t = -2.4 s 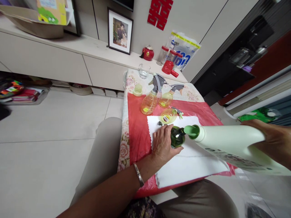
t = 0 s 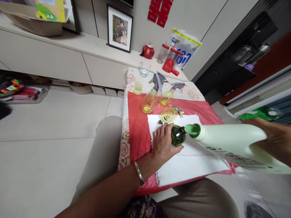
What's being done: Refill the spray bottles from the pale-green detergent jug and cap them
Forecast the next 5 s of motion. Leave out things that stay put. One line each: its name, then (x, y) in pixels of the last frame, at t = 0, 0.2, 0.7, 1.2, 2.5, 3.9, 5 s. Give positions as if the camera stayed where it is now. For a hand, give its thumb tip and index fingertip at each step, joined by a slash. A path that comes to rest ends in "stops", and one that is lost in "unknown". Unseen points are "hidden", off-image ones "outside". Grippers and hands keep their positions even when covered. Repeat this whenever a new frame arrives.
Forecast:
pale-green detergent jug: (240, 145) (240, 145) (240, 145) (240, 145) (240, 145) (241, 121) (223, 123)
right hand: (252, 139)/(247, 126) (253, 140)/(247, 126) (252, 139)/(247, 126) (252, 139)/(246, 126) (251, 139)/(245, 126) (250, 126)/(251, 127) (228, 142)/(233, 137)

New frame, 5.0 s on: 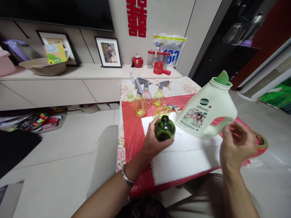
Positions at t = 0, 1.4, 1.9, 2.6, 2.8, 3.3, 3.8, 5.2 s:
round dark-green bottle: (165, 129) (168, 133) stops
dark-green pump cap with tube: hidden (220, 118) (195, 103) (181, 127) (182, 120) (170, 120) (171, 121) (169, 124)
left hand: (172, 140)/(159, 118) (172, 144)/(164, 123) stops
right hand: (223, 128)/(230, 121) (195, 134)/(197, 132) (177, 117)/(181, 118) (170, 127)/(176, 113) (170, 123)/(174, 112) (173, 126)/(177, 111) (173, 126)/(178, 112) (168, 129)/(171, 118)

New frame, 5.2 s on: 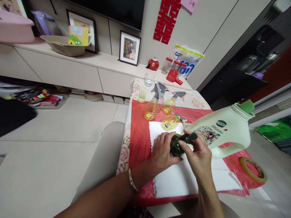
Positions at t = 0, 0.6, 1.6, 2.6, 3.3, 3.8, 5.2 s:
right hand: (181, 141)/(185, 131) (182, 139)/(184, 137) (181, 138)/(183, 132) (182, 140)/(185, 133) (180, 141)/(183, 131) (181, 142)/(192, 127) (182, 141)/(194, 129)

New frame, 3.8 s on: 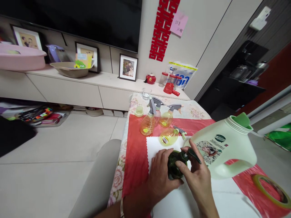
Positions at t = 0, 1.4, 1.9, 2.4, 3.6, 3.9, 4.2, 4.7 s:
dark-green pump cap with tube: (187, 156) (186, 155) (191, 155) (190, 153) (189, 149) (188, 148) (188, 149) (190, 150)
left hand: (178, 178)/(173, 152) (181, 177)/(174, 152) (180, 183)/(178, 153) (180, 179)/(176, 153) (182, 185)/(171, 149) stops
right hand: (179, 161)/(191, 142) (181, 160)/(193, 145) (185, 161)/(195, 143) (181, 157)/(193, 143) (186, 158)/(194, 141) (187, 157)/(194, 142) (183, 156)/(194, 140) (182, 155)/(198, 138)

